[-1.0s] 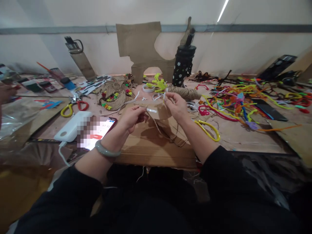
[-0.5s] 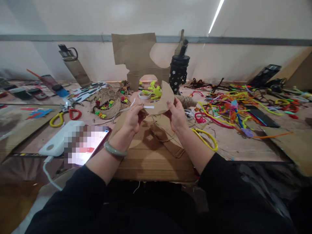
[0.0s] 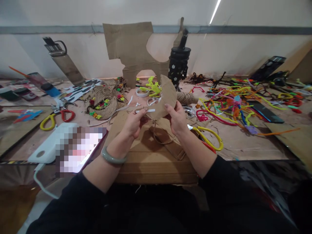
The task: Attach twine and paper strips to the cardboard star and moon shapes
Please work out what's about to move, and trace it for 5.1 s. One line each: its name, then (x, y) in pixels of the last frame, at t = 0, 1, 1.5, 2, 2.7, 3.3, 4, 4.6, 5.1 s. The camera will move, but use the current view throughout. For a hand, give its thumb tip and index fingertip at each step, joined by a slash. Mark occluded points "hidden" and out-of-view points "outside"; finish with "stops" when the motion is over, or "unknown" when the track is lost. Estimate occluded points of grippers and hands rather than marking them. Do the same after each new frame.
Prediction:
cardboard crescent moon with white strip: (165, 104) (145, 97) (135, 94) (137, 95) (133, 95) (135, 100) stops
length of jute twine: (160, 140) (165, 137) (160, 131) (160, 130) hidden hidden hidden hidden hidden
left hand: (151, 109)/(147, 110) (153, 117)/(153, 119) (146, 110)/(146, 113) (148, 112)/(144, 120) (144, 112)/(141, 119) stops
right hand: (164, 105)/(167, 101) (151, 105)/(148, 101) (149, 103)/(148, 102) (147, 109)/(148, 110) (148, 109)/(147, 112) (147, 110)/(150, 112) (147, 110)/(150, 112) (145, 111)/(147, 109) (146, 112)/(148, 109)

